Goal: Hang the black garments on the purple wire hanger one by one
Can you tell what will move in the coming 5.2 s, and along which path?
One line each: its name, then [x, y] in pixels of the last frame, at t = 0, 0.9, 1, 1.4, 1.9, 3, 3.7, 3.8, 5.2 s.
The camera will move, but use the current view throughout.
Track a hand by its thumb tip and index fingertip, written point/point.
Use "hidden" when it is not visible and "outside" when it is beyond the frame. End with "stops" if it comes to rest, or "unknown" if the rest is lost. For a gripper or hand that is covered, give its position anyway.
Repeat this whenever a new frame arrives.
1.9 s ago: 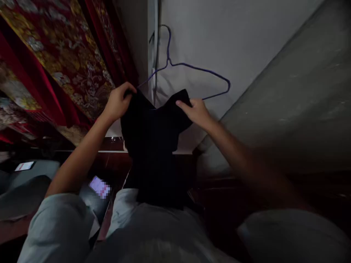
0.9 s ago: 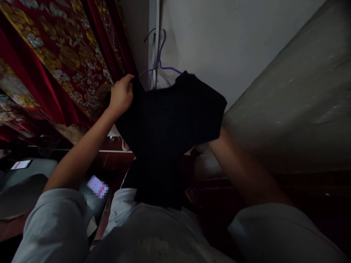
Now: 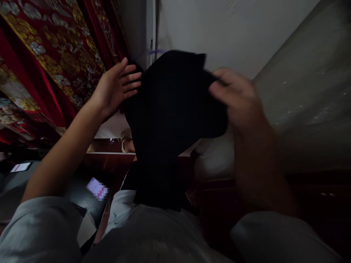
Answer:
black short-sleeved garment: [167, 124] [145, 139] [148, 130] [158, 135] [161, 137] [158, 135] [159, 134] [160, 134] [157, 138]
purple wire hanger: [154, 58] [125, 90] [131, 64] [155, 79] stops
left hand: [124, 63]/[138, 73] [106, 98]/[101, 77] [107, 96]/[104, 75] [143, 138]/[153, 125] [156, 140]/[155, 141] [160, 154]/[158, 146] [160, 155]/[160, 158] [160, 155]/[160, 160] [151, 86]/[150, 86]
right hand: [205, 83]/[197, 84] [186, 78]/[182, 92] unknown

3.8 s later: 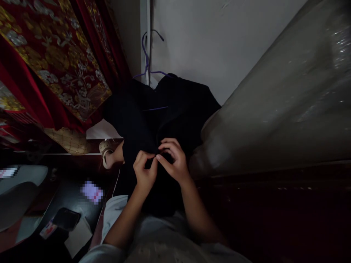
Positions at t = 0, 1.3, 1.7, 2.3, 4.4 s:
black short-sleeved garment: [156, 134] [153, 138] [150, 141] [155, 142] [153, 147]
purple wire hanger: [149, 79] [149, 79] [149, 79] [149, 79] [156, 81]
left hand: [156, 156]/[156, 161] [146, 84]/[145, 84] [154, 85]/[150, 90] [137, 136]/[138, 140] [116, 125]/[118, 125]
right hand: [157, 154]/[158, 150] [158, 84]/[163, 91] [152, 96]/[154, 103] [148, 152]/[152, 154] [185, 98]/[190, 101]

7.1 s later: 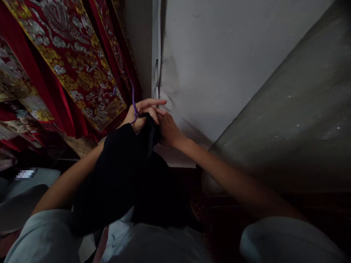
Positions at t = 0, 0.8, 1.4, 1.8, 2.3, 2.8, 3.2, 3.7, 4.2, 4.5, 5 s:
black short-sleeved garment: [134, 175] [159, 141] [162, 145] [157, 137] [157, 141] [158, 141] [166, 142] [157, 147] [159, 154] [162, 157] [159, 180]
purple wire hanger: [135, 117] [163, 92] stops
left hand: [158, 116]/[161, 105] [153, 116]/[142, 123] [158, 135]/[151, 142] [157, 140]/[153, 149] [156, 161]/[157, 155] [155, 157]/[155, 153] [159, 153]/[162, 144] [163, 97]/[159, 103] unknown
right hand: [152, 133]/[150, 112] [183, 117]/[189, 85] [178, 121]/[184, 96] [153, 140]/[157, 147] [154, 152]/[161, 163] [156, 152]/[154, 158] [170, 88]/[169, 94] [160, 98]/[162, 111] [157, 139]/[158, 147] [172, 162]/[176, 169] [158, 149]/[151, 143]

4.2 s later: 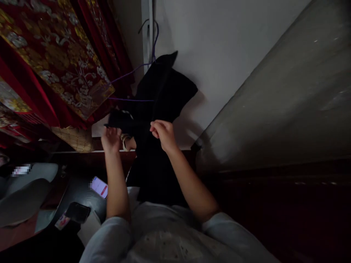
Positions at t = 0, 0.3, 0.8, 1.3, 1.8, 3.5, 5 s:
black short-sleeved garment: [154, 139] [157, 142] [155, 165] [166, 159] [151, 153] [164, 128] [154, 139]
purple wire hanger: [147, 75] [147, 75] [147, 75] [147, 75] [147, 75] [152, 64] [124, 73]
right hand: [151, 123]/[153, 132] [168, 146]/[171, 152] [152, 133]/[145, 129] [182, 142]/[185, 136] [154, 99]/[157, 102] [217, 63]/[203, 73] unknown

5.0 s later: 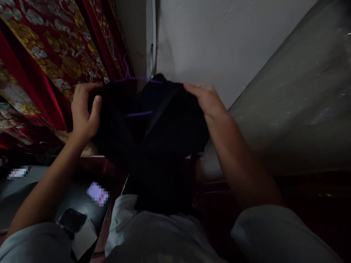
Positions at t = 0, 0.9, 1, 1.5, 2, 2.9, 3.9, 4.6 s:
black short-sleeved garment: [156, 146] [164, 144] [162, 145] [157, 140] [154, 141] [157, 138] [162, 137] [154, 141]
purple wire hanger: [132, 86] [154, 85] stops
left hand: [104, 98]/[104, 89] [156, 149]/[154, 153] [157, 152]/[155, 157] [155, 157]/[155, 157] [152, 156]/[152, 158] [162, 158]/[162, 160] [167, 157]/[169, 158] [165, 90]/[165, 83]

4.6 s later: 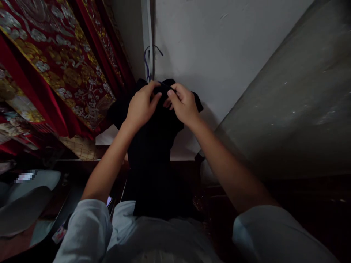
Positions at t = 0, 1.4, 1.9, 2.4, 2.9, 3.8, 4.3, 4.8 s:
black short-sleeved garment: [154, 145] [159, 156] [157, 166] [159, 174] [154, 156] [154, 152] [170, 139] [164, 140]
purple wire hanger: [149, 79] [149, 79] [149, 79] [149, 79] [149, 79] [156, 89] [147, 84] [145, 83]
right hand: [164, 90]/[166, 93] [151, 140]/[156, 144] [145, 148]/[145, 136] [157, 147]/[154, 147] [161, 108]/[159, 105] [170, 116]/[171, 113] [199, 91]/[200, 95] unknown

